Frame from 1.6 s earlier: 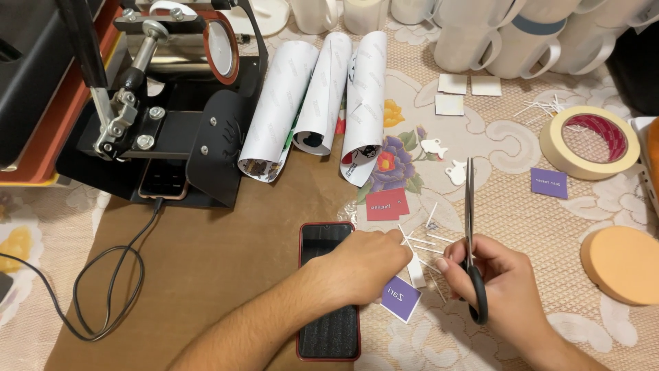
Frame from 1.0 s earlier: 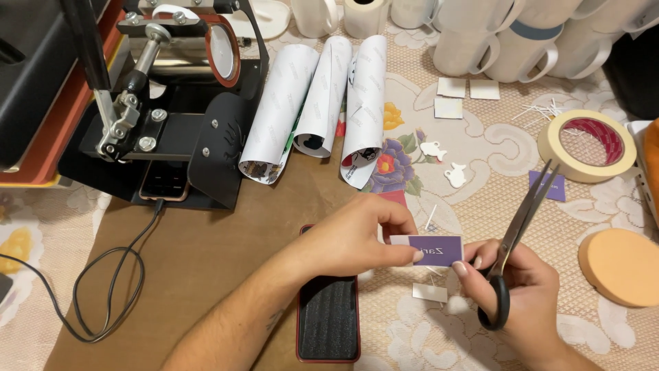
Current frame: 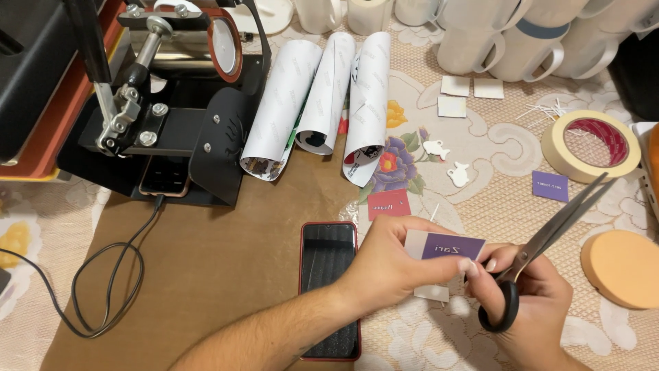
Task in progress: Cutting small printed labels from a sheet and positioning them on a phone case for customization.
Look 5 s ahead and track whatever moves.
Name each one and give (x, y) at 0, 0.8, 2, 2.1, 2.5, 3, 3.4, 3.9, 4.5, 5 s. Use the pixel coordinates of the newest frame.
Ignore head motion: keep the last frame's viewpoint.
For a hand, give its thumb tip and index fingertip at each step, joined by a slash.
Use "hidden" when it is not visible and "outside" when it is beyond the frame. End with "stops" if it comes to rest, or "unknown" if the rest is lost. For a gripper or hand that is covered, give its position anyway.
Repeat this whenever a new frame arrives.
black-handled scissors: (528, 253) (465, 290) (469, 295) (468, 295) (468, 294) (468, 291) (468, 290) (468, 288) (468, 287) (531, 273)
purple 'Zari' label with white margin: (446, 249) (426, 232) (430, 236) (430, 236) (431, 236) (429, 237) (429, 236) (428, 236) (427, 236) (443, 264)
left hand: (466, 262)/(467, 246) (452, 235)/(444, 241) (457, 244)/(408, 260) (456, 243)/(405, 259) (456, 242)/(423, 261) (456, 243)/(408, 259) (456, 242)/(414, 260) (456, 241)/(428, 259) (456, 241)/(408, 260) (451, 277)/(424, 284)
right hand: (469, 266)/(491, 275) (427, 304)/(449, 304) (433, 305)/(455, 314) (433, 304)/(454, 313) (432, 305)/(452, 312) (433, 303)/(453, 311) (433, 303)/(453, 311) (433, 301)/(453, 310) (435, 299)/(451, 309) (474, 283)/(492, 289)

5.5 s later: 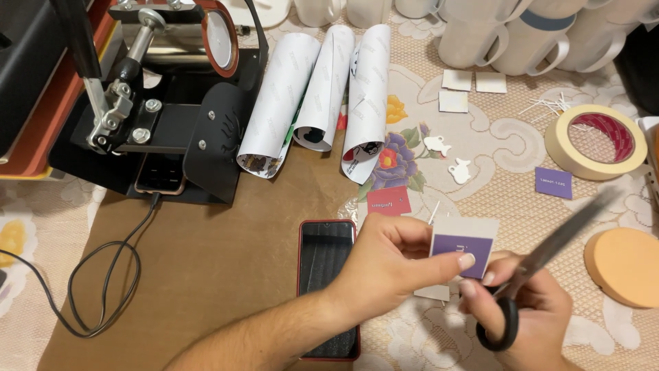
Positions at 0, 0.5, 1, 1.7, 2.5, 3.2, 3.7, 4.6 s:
black-handled scissors: (525, 269) (474, 297) (475, 298) (475, 297) (476, 297) (475, 295) stops
purple 'Zari' label with white margin: (462, 248) (449, 233) stops
left hand: (468, 261)/(468, 258) (457, 247)/(453, 247) (458, 248)/(454, 247) (462, 252)/(456, 261) (460, 251)/(457, 255) stops
right hand: (465, 285)/(490, 285) (432, 312)/(455, 310) (435, 310)/(451, 306) (435, 309)/(456, 311) (437, 310)/(455, 312) (437, 307)/(455, 313) (438, 304)/(457, 315) (438, 301)/(452, 307)

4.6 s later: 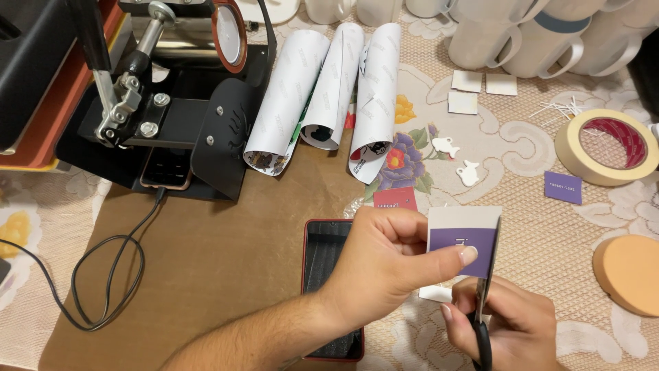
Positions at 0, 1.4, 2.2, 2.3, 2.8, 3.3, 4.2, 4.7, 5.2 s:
black-handled scissors: (483, 296) (474, 299) (477, 289) (481, 287) (471, 304) (471, 322) (474, 317) (484, 310) (487, 308)
purple 'Zari' label with white margin: (461, 242) (431, 204) (436, 223) (443, 217) (443, 215) (437, 210) (443, 216) (467, 246) (469, 250)
left hand: (471, 256)/(463, 260) (427, 228)/(431, 224) (428, 242)/(430, 248) (452, 245)/(450, 233) (453, 225)/(455, 211) (448, 224)/(451, 208) (451, 227)/(456, 212) (475, 258)/(461, 270) (477, 262)/(465, 277)
right hand: (445, 305)/(459, 312) (439, 313)/(461, 320) (443, 305)/(461, 310) (445, 303)/(464, 310) (434, 319)/(457, 321) (433, 341)/(459, 341) (437, 333)/(458, 334) (445, 325)/(463, 327) (446, 324)/(464, 326)

